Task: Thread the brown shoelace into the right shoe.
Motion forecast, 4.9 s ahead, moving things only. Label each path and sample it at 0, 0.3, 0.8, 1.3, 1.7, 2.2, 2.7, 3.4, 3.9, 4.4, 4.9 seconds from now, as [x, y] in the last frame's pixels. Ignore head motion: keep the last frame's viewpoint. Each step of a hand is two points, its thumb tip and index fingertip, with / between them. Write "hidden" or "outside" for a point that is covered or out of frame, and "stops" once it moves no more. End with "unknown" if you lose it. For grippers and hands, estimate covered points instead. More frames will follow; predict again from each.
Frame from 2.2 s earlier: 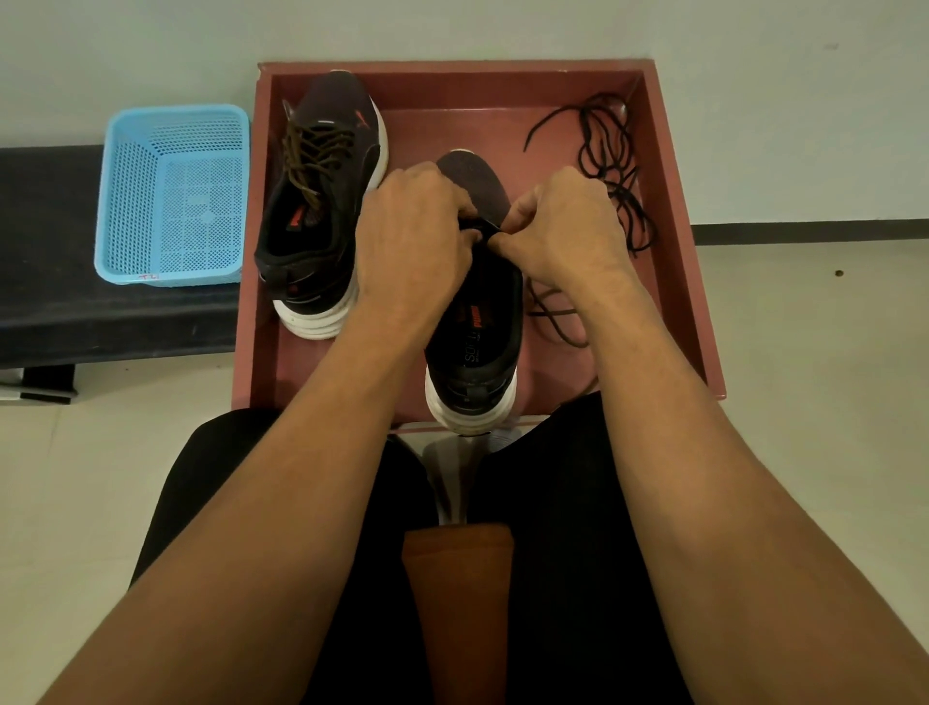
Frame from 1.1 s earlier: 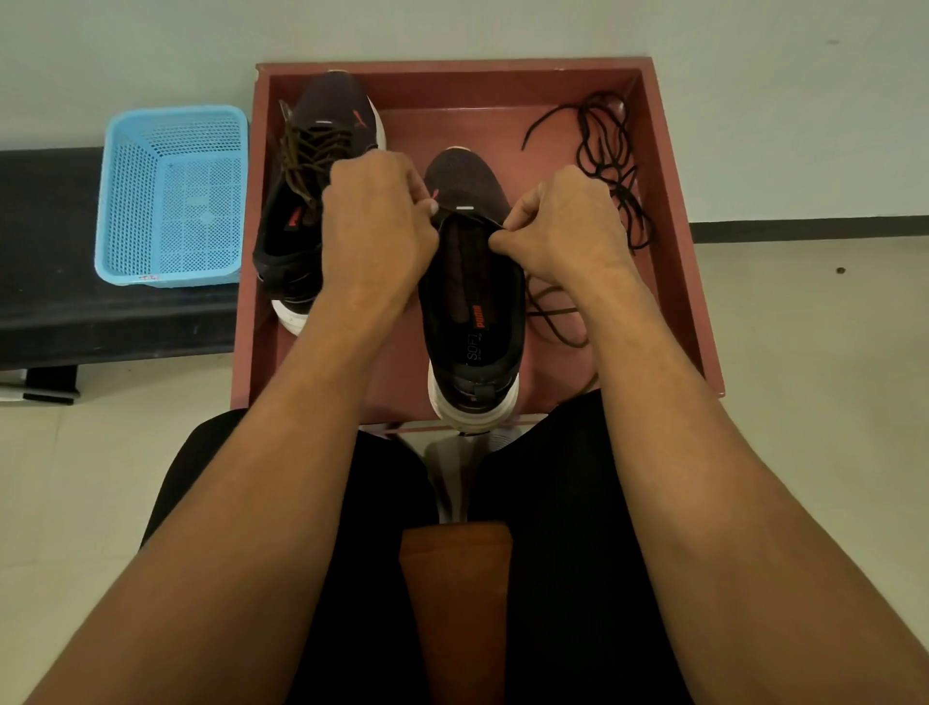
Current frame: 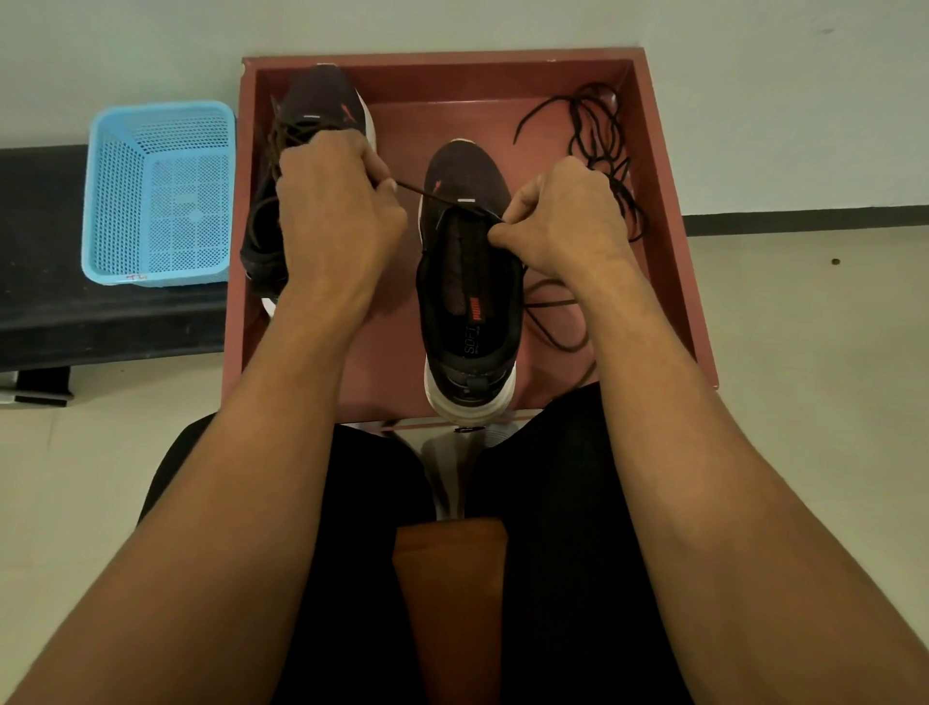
brown shoelace: [549, 302] [546, 303] [548, 302] [557, 291] [556, 290] [554, 288] [553, 285] [555, 287] [554, 283] [483, 156] [558, 247]
left hand: [395, 177]/[394, 166] [468, 213]/[467, 188] [457, 213]/[456, 203] [414, 179]/[415, 161] [464, 209]/[458, 196] [409, 169]/[404, 169] [472, 212]/[465, 155] [429, 178]/[427, 172] [544, 153]/[539, 164] [572, 223]/[537, 264] [560, 168]/[550, 175]
right hand: [495, 228]/[505, 229] [492, 227]/[497, 225] [493, 229]/[501, 225] [501, 225]/[510, 224] [494, 225]/[504, 221] [502, 227]/[511, 226] [497, 224]/[508, 226] [499, 228]/[512, 230] [535, 55]/[485, 113] [483, 108]/[472, 95] [524, 123]/[514, 130]

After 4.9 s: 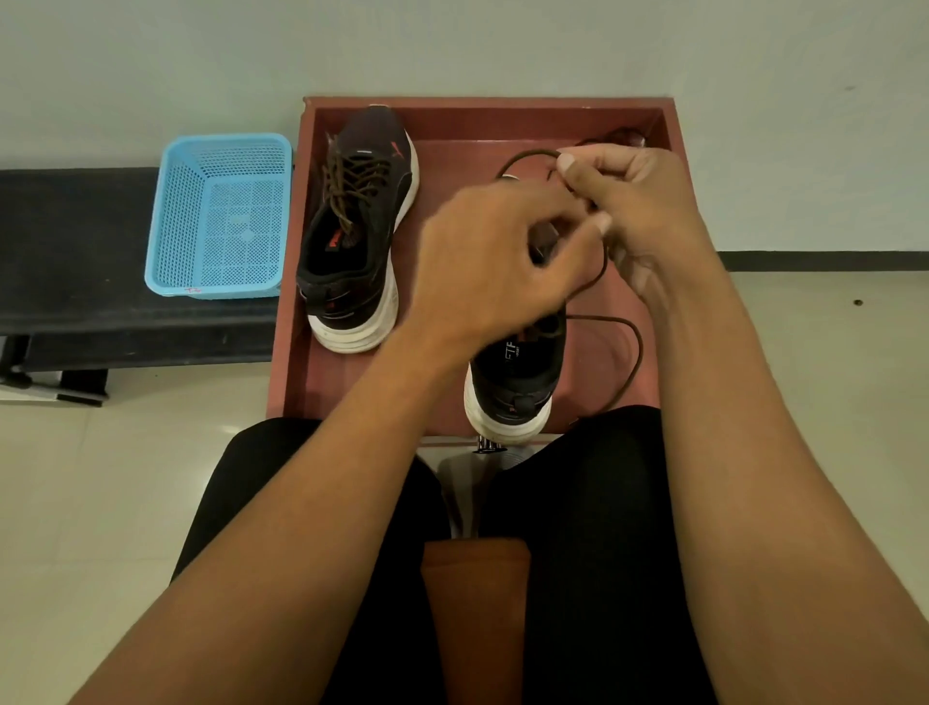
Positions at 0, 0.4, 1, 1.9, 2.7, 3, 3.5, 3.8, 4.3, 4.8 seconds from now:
black sneaker with white sole: [520, 331] [520, 331] [520, 331] [517, 310] [516, 308] [516, 309] [515, 309] [514, 309] [531, 302] [531, 306]
brown shoelace: [592, 282] [567, 272] [567, 278] [556, 301] [527, 330] [531, 333] [525, 333] [530, 334] [553, 305] [550, 296]
left hand: [602, 213]/[590, 217] [492, 194]/[504, 207] [506, 212]/[508, 237] [503, 251]/[481, 231] [483, 246]/[485, 229] [481, 247]/[484, 231] [482, 235]/[486, 235] [478, 240]/[480, 246] [455, 229]/[464, 217] [455, 244]/[454, 244]
right hand: [564, 167]/[553, 172] [585, 172]/[568, 178] [579, 203]/[572, 187] [524, 233]/[521, 221] [496, 232]/[497, 235] [492, 244]/[503, 250] [503, 241]/[505, 242] [492, 246]/[501, 235] [541, 226]/[567, 227] [530, 238]/[550, 241]

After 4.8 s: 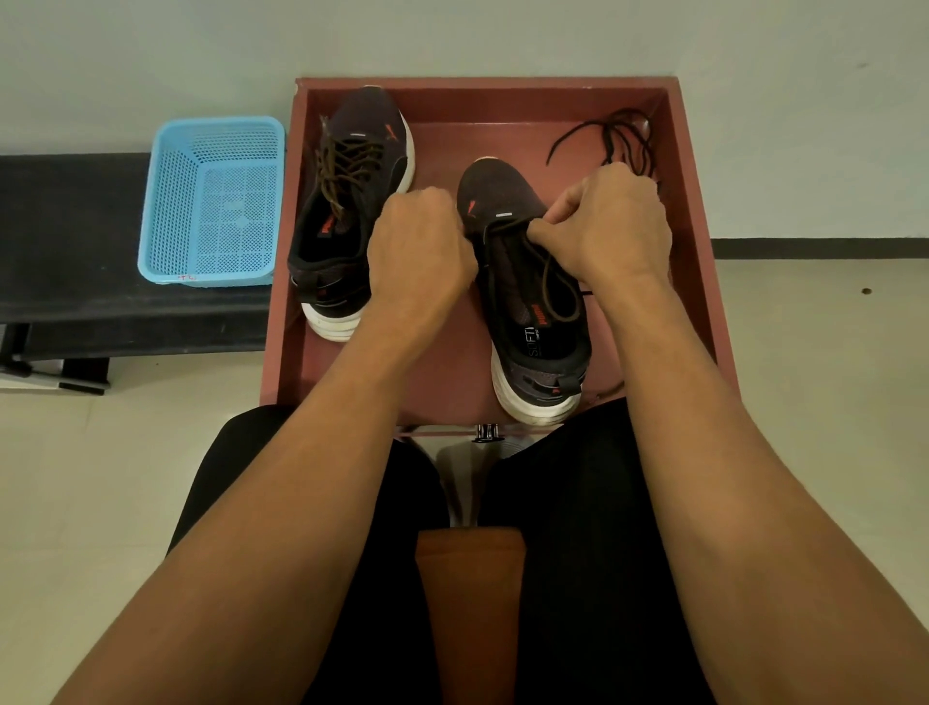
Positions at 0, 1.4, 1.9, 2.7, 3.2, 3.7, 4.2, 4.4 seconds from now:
brown shoelace: [547, 283] [558, 265] [546, 263] [529, 268] [518, 262] [470, 270] [452, 302] [452, 300]
left hand: [449, 229]/[448, 230] [471, 232]/[473, 229] [451, 248]/[458, 249] [445, 299]/[438, 277] [478, 226]/[484, 224] [441, 295]/[439, 287] [476, 219]/[482, 210] [470, 232]/[474, 228]
right hand: [527, 223]/[547, 227] [585, 236]/[576, 245] [554, 249]/[555, 250] [548, 230]/[554, 234] stops

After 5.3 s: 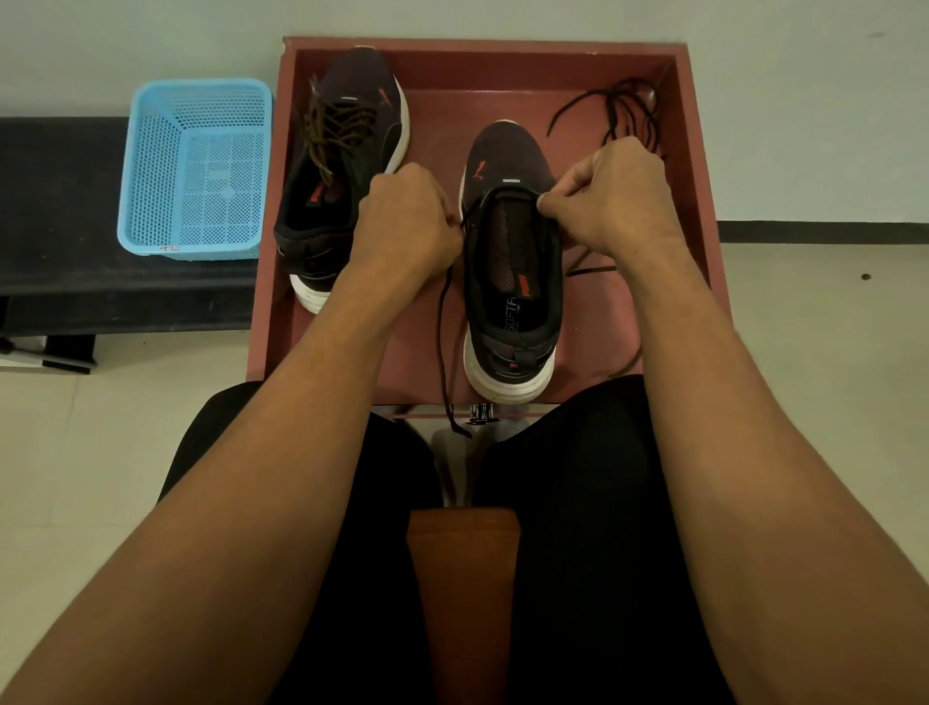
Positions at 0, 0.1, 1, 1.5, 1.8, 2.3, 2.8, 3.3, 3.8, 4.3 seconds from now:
brown shoelace: [449, 276] [449, 277] [566, 176] [589, 233] [586, 201] [534, 107] [546, 184] [514, 116] [647, 165] [587, 271]
left hand: [453, 223]/[448, 224] [452, 228]/[445, 227] [447, 165]/[453, 167] [452, 153]/[469, 157] [466, 148]/[482, 146] [517, 118]/[522, 146] [523, 142]/[521, 139] [458, 129]/[461, 144] [608, 208]/[611, 205] [491, 193]/[456, 194]
right hand: [546, 203]/[549, 209] [545, 202]/[549, 210] [584, 175]/[580, 187] [566, 277]/[579, 277] [573, 268]/[575, 265] [552, 100]/[559, 94] [532, 129]/[538, 126] [620, 99]/[620, 94] outside [510, 167]/[506, 165]

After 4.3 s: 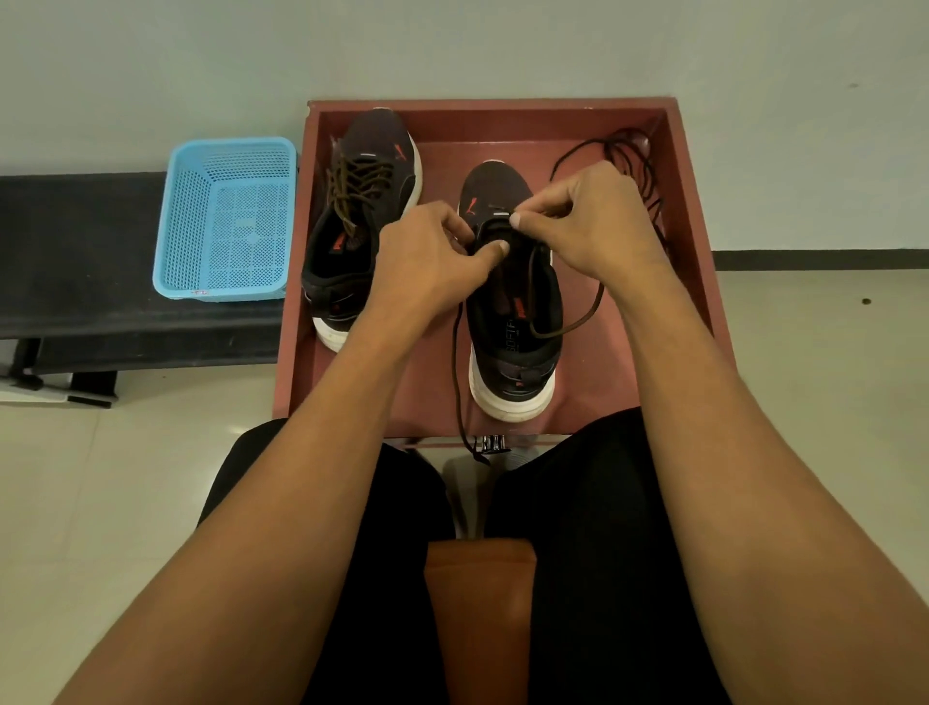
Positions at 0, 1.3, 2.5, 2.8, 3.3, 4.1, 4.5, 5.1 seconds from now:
brown shoelace: [592, 308] [558, 332] [452, 339] [456, 338] [539, 276] [543, 273] [537, 272] [522, 265]
left hand: [501, 239]/[468, 240] [481, 242]/[482, 229] [478, 242]/[484, 224] [482, 232]/[485, 229] [469, 228]/[468, 234] [472, 231]/[479, 230] [468, 235]/[476, 236] [443, 312]/[445, 300]
right hand: [518, 215]/[513, 213] [490, 232]/[494, 234] [496, 226]/[491, 219] [499, 230]/[499, 218] [551, 203]/[546, 192] [540, 257]/[551, 264] [561, 255]/[561, 261] [572, 247]/[566, 257]

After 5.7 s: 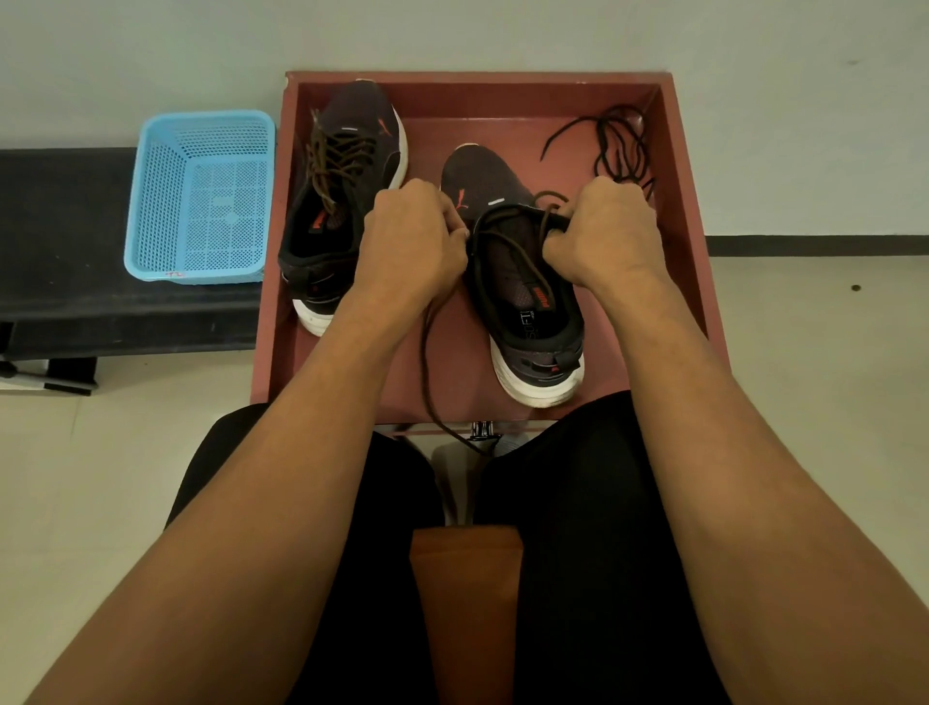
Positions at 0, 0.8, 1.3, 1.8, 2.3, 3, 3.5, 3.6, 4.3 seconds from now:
brown shoelace: [511, 244] [505, 234] [504, 228] [500, 229] [460, 267] [437, 307] [437, 319] [457, 299] [461, 301]
left hand: [458, 231]/[460, 237] [466, 216]/[465, 219] [477, 205]/[476, 194] [467, 213]/[470, 210] [447, 281]/[429, 259] [472, 222]/[470, 217] [437, 280]/[433, 255] [430, 324]/[422, 302] [481, 224]/[471, 214]
right hand: [555, 231]/[567, 228] [565, 238]/[566, 233] [566, 234]/[567, 231] [563, 233]/[567, 231] [568, 235]/[564, 221] [568, 238]/[569, 224] [571, 232]/[578, 223] [582, 229]/[585, 222] [572, 234]/[564, 227]

